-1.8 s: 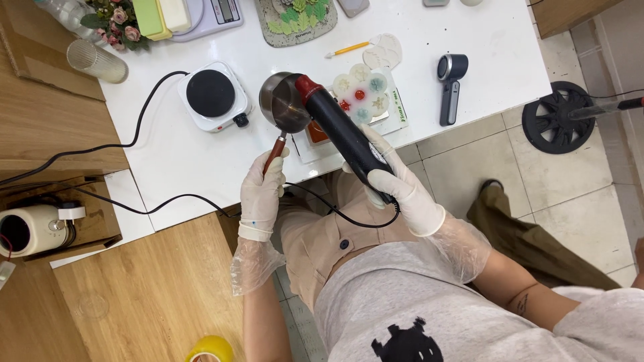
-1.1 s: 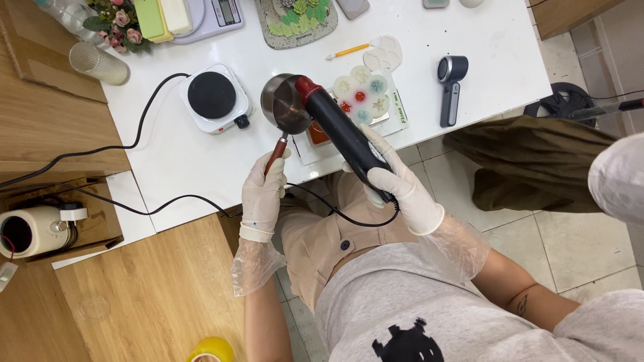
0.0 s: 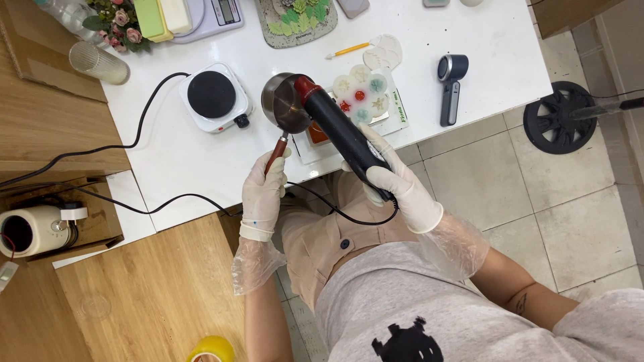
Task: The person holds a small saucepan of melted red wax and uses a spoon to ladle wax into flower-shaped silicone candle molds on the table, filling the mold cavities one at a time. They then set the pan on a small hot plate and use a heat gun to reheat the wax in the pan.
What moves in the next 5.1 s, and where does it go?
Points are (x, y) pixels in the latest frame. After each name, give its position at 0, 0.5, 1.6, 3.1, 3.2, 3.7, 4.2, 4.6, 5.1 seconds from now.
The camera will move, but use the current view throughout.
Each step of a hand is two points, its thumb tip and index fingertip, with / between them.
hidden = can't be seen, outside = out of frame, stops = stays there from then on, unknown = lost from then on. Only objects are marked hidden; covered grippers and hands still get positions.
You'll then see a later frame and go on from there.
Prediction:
black heat gun with red nozzle: (344, 136) (344, 136) (354, 131) (356, 139) (355, 140) (354, 141) (354, 142) (357, 142) (363, 152)
right hand: (372, 173)/(362, 127) (372, 171)/(362, 127) (395, 143)/(356, 114) (398, 153)/(357, 128) (398, 154)/(357, 129) (396, 155)/(358, 129) (396, 154)/(356, 130) (398, 150)/(358, 127) (403, 157)/(358, 136)

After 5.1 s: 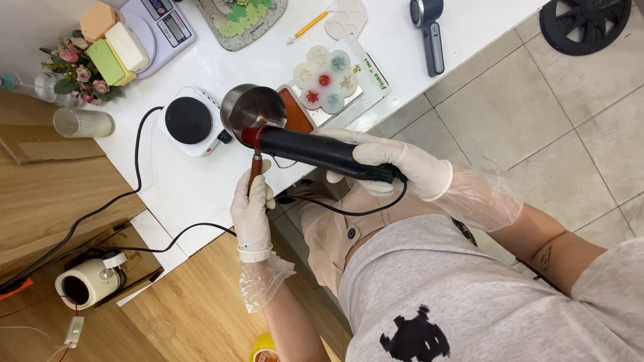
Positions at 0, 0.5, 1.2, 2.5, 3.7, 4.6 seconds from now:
small steel saucepan with wooden handle: (253, 118) (250, 118) (258, 113) (270, 106) stops
black heat gun with red nozzle: (321, 153) (333, 157) (328, 132) (344, 123) (344, 132) (346, 128)
left hand: (261, 177)/(265, 164) (260, 176)/(263, 162) (268, 174)/(264, 159) (277, 167)/(264, 151) stops
right hand: (358, 152)/(318, 133) (371, 163)/(332, 142) (364, 152)/(342, 115) (376, 139)/(358, 103) (372, 147)/(353, 114) (377, 142)/(358, 108)

